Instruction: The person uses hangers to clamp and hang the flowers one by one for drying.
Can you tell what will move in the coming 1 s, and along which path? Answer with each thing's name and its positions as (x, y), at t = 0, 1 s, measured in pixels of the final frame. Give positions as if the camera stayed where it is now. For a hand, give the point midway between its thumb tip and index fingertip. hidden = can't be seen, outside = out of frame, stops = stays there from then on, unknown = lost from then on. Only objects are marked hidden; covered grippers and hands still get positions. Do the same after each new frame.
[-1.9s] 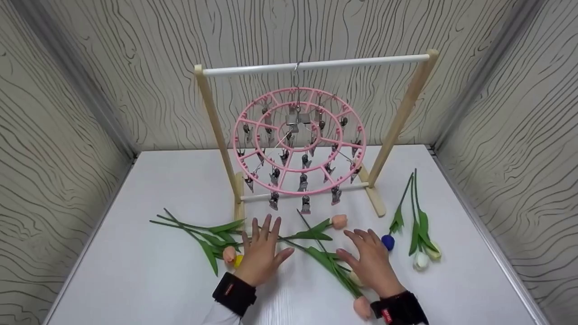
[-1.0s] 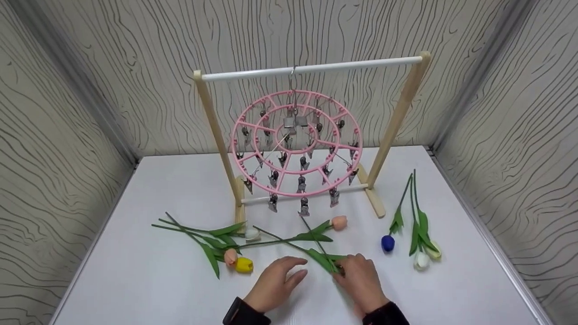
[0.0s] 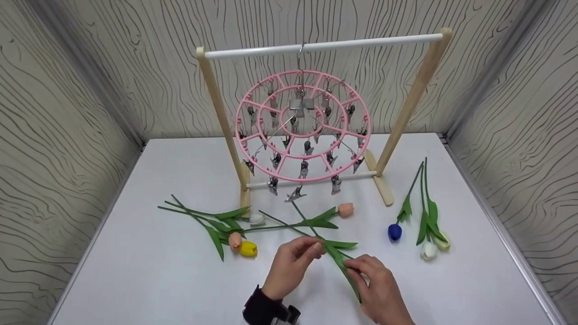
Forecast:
peach tulip: (332, 251) (306, 238)
left hand: (329, 252) (308, 243)
right hand: (350, 276) (345, 220)

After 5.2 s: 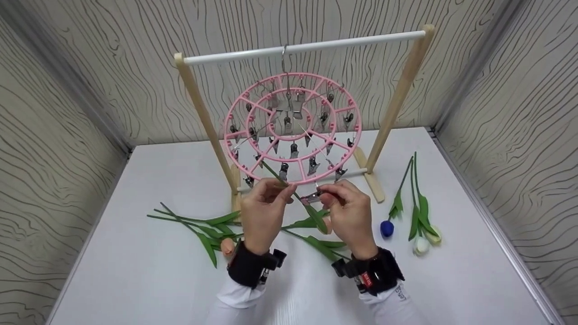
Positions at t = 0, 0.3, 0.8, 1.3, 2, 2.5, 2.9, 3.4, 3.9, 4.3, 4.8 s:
left hand: (299, 195) (299, 194) (300, 194) (301, 193) (298, 195) (295, 199) (293, 199) (291, 212) (293, 238) (302, 253) (310, 259)
right hand: (325, 199) (325, 200) (326, 199) (326, 199) (318, 201) (321, 199) (323, 203) (343, 219) (365, 238) (388, 240) (414, 213)

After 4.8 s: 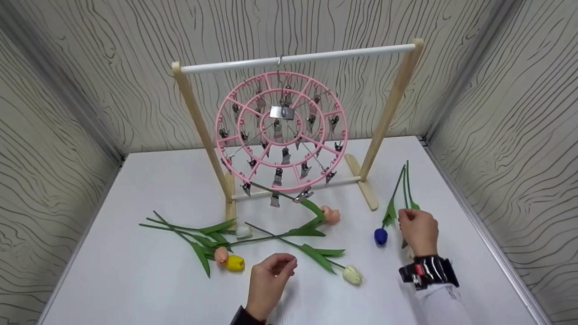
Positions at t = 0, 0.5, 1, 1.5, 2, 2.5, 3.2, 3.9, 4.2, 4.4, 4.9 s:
dark blue tulip: (392, 203) (391, 203) (387, 210) (386, 218) (370, 233) (347, 255) (317, 266) (313, 269) (313, 266) (310, 264) (303, 241)
left hand: (304, 267) (304, 264) (309, 266) (313, 261) (300, 256) (306, 264) (322, 270) (317, 272) (311, 264) (309, 260) (310, 241)
right hand: (407, 220) (401, 220) (396, 229) (392, 234) (380, 254) (364, 274) (338, 286) (328, 287) (344, 261) (360, 238) (348, 179)

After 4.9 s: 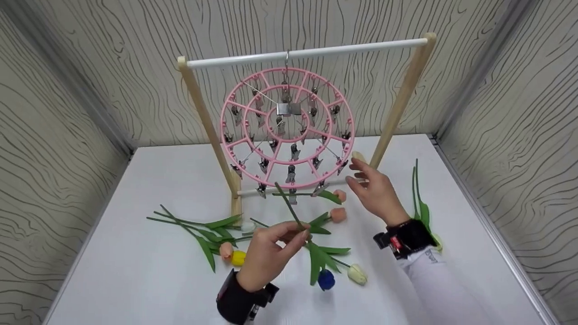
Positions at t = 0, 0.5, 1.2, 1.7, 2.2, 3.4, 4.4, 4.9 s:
dark blue tulip: (308, 239) (304, 223) (293, 221) (285, 211) (284, 212) (287, 205) (283, 208) (282, 201)
left hand: (316, 239) (315, 224) (306, 214) (292, 209) (295, 210) (297, 204) (289, 203) (284, 198)
right hand: (356, 177) (345, 174) (333, 198) (319, 203) (318, 205) (323, 204) (332, 218) (344, 231)

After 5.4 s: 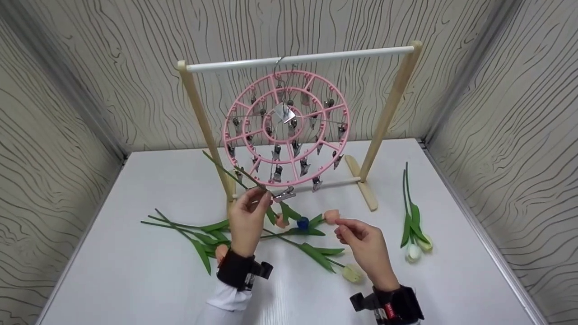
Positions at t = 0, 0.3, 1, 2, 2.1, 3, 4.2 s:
dark blue tulip: (276, 200) (281, 200) (314, 189) stops
bluish-white tulip: (407, 219) (407, 219) (407, 219) (409, 218) (409, 219) (407, 227) (372, 246)
left hand: (275, 200) (275, 207) (280, 243) (298, 262) (298, 262) (299, 267) (325, 249)
right hand: (345, 232) (358, 231) (391, 239) (416, 235) (417, 238) (417, 245) (384, 269)

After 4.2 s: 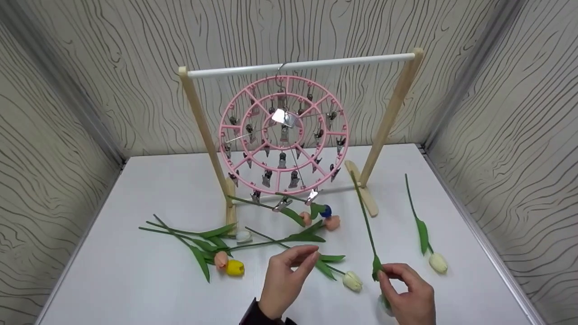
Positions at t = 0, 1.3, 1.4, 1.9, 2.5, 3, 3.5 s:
bluish-white tulip: (374, 254) (333, 264) (333, 265) (324, 258) (320, 255) (317, 251) (316, 244)
left hand: (325, 257) (335, 262) (333, 262) (328, 256) (324, 257) (320, 253) (318, 246)
right hand: (386, 276) (356, 280) (356, 276) (342, 274) (362, 190) (343, 163) (342, 174)

